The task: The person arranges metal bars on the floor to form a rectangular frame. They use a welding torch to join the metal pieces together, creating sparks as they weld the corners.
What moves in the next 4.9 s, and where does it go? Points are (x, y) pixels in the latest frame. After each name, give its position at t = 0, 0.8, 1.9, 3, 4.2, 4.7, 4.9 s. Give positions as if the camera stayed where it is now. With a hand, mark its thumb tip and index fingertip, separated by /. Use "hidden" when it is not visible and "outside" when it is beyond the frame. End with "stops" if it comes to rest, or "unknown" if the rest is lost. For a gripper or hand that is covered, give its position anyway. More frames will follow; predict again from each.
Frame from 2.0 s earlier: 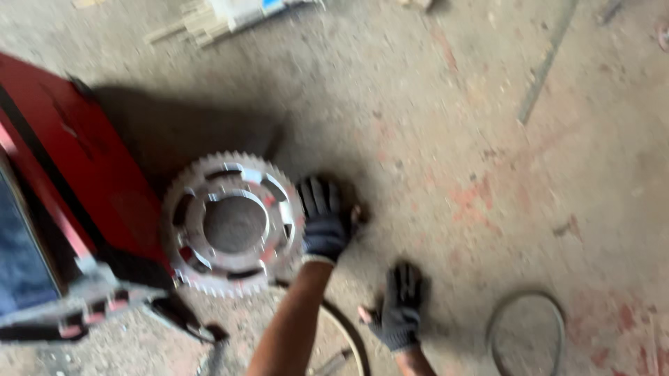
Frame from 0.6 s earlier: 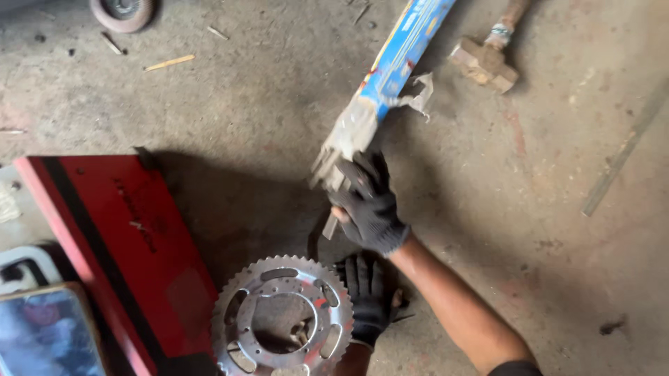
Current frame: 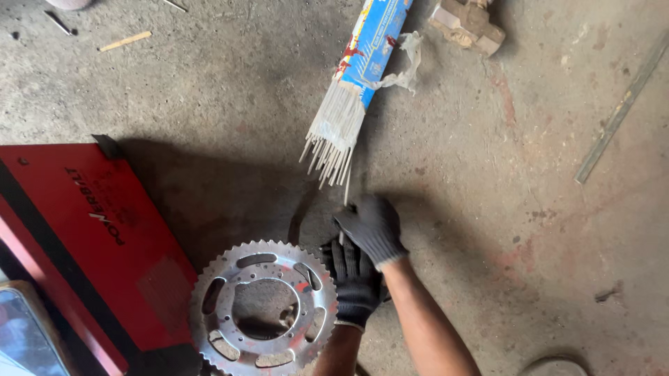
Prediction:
welding electrode rod: (346, 201) (390, 286) outside outside outside outside outside
left hand: (387, 267)/(362, 237) (380, 262)/(355, 233) outside outside outside outside outside
right hand: (340, 205)/(352, 213) (383, 354)/(384, 366) outside outside outside outside outside

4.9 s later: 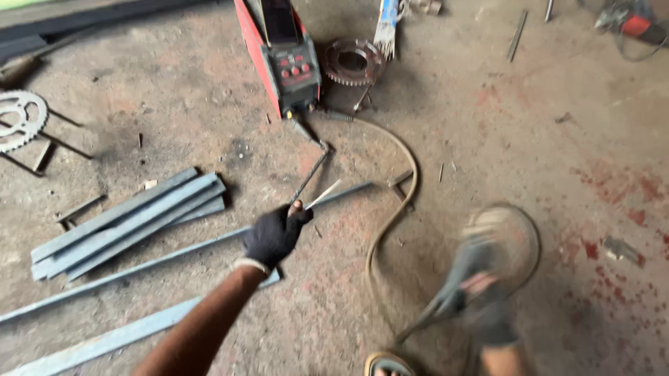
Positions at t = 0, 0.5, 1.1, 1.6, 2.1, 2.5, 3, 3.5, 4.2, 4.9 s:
welding electrode rod: (307, 207) (267, 194) (259, 167) (254, 198) (279, 197) (277, 195) (279, 213) (272, 174) (264, 174) (276, 190)
electrode holder with cable: (468, 263) (393, 259) (387, 263) (375, 261) (393, 270) (378, 271) (353, 308) (361, 285) (361, 287) (374, 276)
left hand: (308, 213)/(301, 219) (328, 196)/(314, 192) (332, 195)/(322, 181) (320, 215)/(311, 205) (273, 199)/(257, 182) (271, 198)/(254, 183) (284, 217)/(265, 208) (308, 207)/(300, 196) (302, 205)/(292, 194) (272, 193)/(252, 190)
right hand: (473, 272)/(459, 259) (400, 284)/(385, 275) (395, 291)/(382, 272) (381, 300)/(369, 265) (412, 274)/(390, 261) (397, 273)/(371, 273) (378, 320)/(348, 318) (377, 305)/(347, 297) (372, 298)/(344, 297) (391, 288)/(368, 275)

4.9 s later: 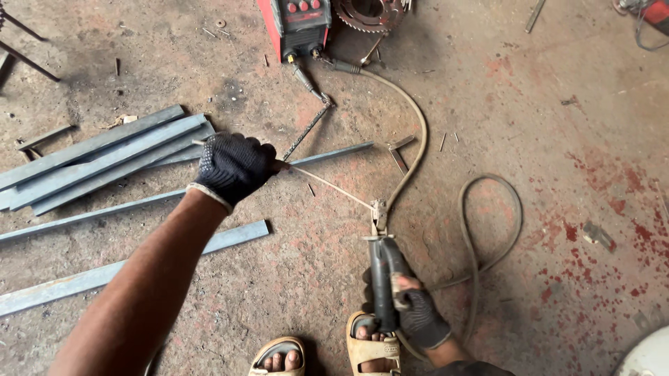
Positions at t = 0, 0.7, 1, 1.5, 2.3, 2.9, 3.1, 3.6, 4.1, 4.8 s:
welding electrode rod: (287, 166) (363, 125) (331, 149) (314, 163) (324, 159) (317, 162) (318, 163) (345, 140) (321, 160) (315, 160)
electrode holder with cable: (382, 264) (414, 211) (371, 216) (357, 223) (368, 225) (363, 224) (362, 224) (389, 208) (367, 222) (362, 222)
left hand: (284, 169)/(261, 163) (258, 151)/(244, 115) (217, 188)/(203, 165) (222, 190)/(200, 171) (220, 187)/(198, 169) (219, 188)/(198, 169) (220, 189)/(199, 169) (218, 189)/(196, 174) (216, 189)/(196, 175) (211, 189)/(192, 174)
right hand: (400, 278)/(374, 263) (390, 243)/(410, 210) (353, 248)/(383, 203) (339, 261)/(364, 212) (348, 259)/(373, 212) (345, 259)/(372, 209) (345, 259)/(371, 212) (365, 242)/(398, 201) (348, 255)/(376, 212) (348, 254)/(367, 207)

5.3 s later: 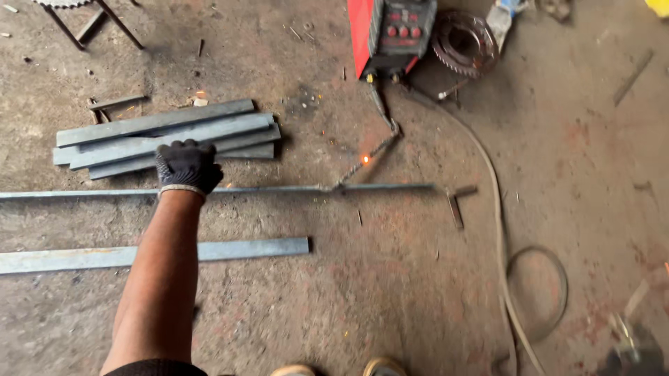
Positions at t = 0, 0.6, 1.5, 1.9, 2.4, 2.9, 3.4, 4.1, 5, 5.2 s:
welding electrode rod: (640, 292) (600, 279) (618, 368) outside stops
electrode holder with cable: (630, 347) (559, 313) (553, 326) (574, 341) stops
short flat metal bar: (169, 141) (161, 125) (133, 61) (327, 123) (444, 210) (419, 282) (413, 281) (410, 283) (402, 278) (402, 278)
long flat metal bar: (217, 190) (217, 190) (217, 190) (217, 190) (217, 190) (244, 201) (261, 202) (257, 204) (235, 208) (233, 208)
left hand: (221, 171)/(210, 154) (214, 139)/(194, 116) (149, 110)/(129, 107) (319, 104)/(301, 101) (444, 205)/(425, 201) (285, 219)/(280, 195) (297, 213)/(303, 188) (295, 212)/(301, 193) (301, 210)/(292, 194) (302, 209)/(293, 191)
right hand: (463, 281)/(505, 262) (476, 270)/(512, 252) (529, 314)/(580, 302) (471, 292)/(500, 251) (420, 295)/(414, 273) (414, 330)/(415, 336) (408, 337)/(407, 343) (406, 337)/(412, 345) (379, 213)/(389, 187) (379, 211)/(388, 189)

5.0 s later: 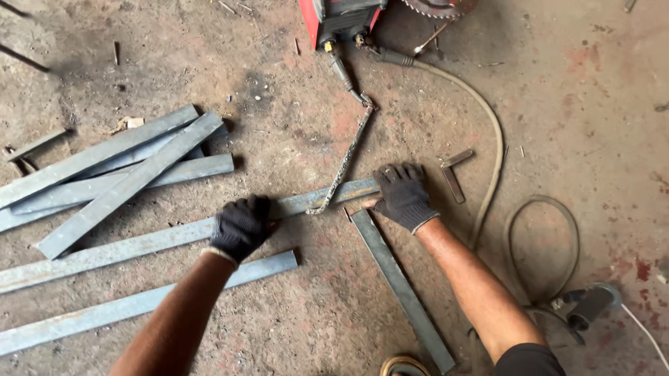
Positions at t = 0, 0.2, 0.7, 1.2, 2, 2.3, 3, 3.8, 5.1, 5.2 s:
long flat metal bar: (204, 230) (202, 229) (206, 227) (213, 226) (210, 221) (207, 222) (207, 221) (117, 228) (177, 205) (179, 204)
left hand: (278, 222)/(264, 204) (278, 222)/(264, 202) (273, 226)/(263, 209) (270, 230)/(262, 212) (271, 217)/(260, 202) (277, 211)/(272, 200) (278, 210)/(275, 199) (299, 197)/(297, 194) (247, 194)/(236, 195) (246, 194)/(235, 195)
right hand: (368, 204)/(376, 171) (368, 200)/(375, 172) (370, 199)/(380, 178) (369, 196)/(385, 181) (368, 192)/(384, 178) (367, 184)/(382, 176) (370, 186)/(382, 162) (269, 276)/(275, 251) (373, 294)/(387, 265) (375, 294)/(389, 265)

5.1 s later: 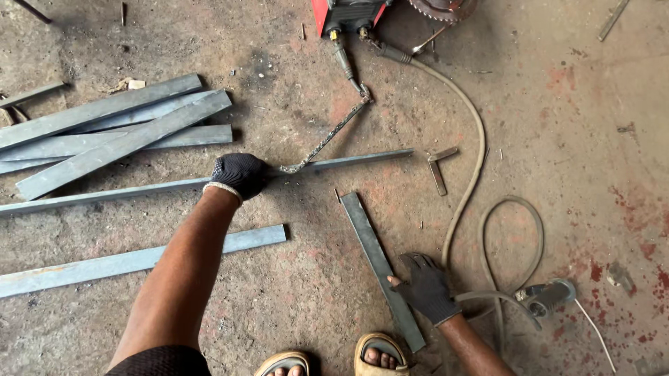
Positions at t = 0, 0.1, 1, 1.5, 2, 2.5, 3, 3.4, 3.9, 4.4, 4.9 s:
long flat metal bar: (207, 182) (209, 181) (211, 183) (222, 185) (220, 186) (209, 186) (208, 186) (217, 186) (213, 183) (210, 185) (208, 186)
left hand: (277, 176)/(263, 178) (276, 176)/(263, 177) (275, 178)/(265, 178) (308, 175)/(296, 177) (287, 178)/(279, 177) (282, 178)/(279, 178) (270, 186)/(273, 178) (280, 184)/(276, 176) (274, 183)/(281, 173) (273, 187)/(278, 174) (272, 184)/(276, 178)
right hand: (390, 280)/(403, 254) (391, 281)/(405, 255) (391, 281)/(404, 253) (416, 285)/(430, 261) (400, 282)/(413, 257) stops

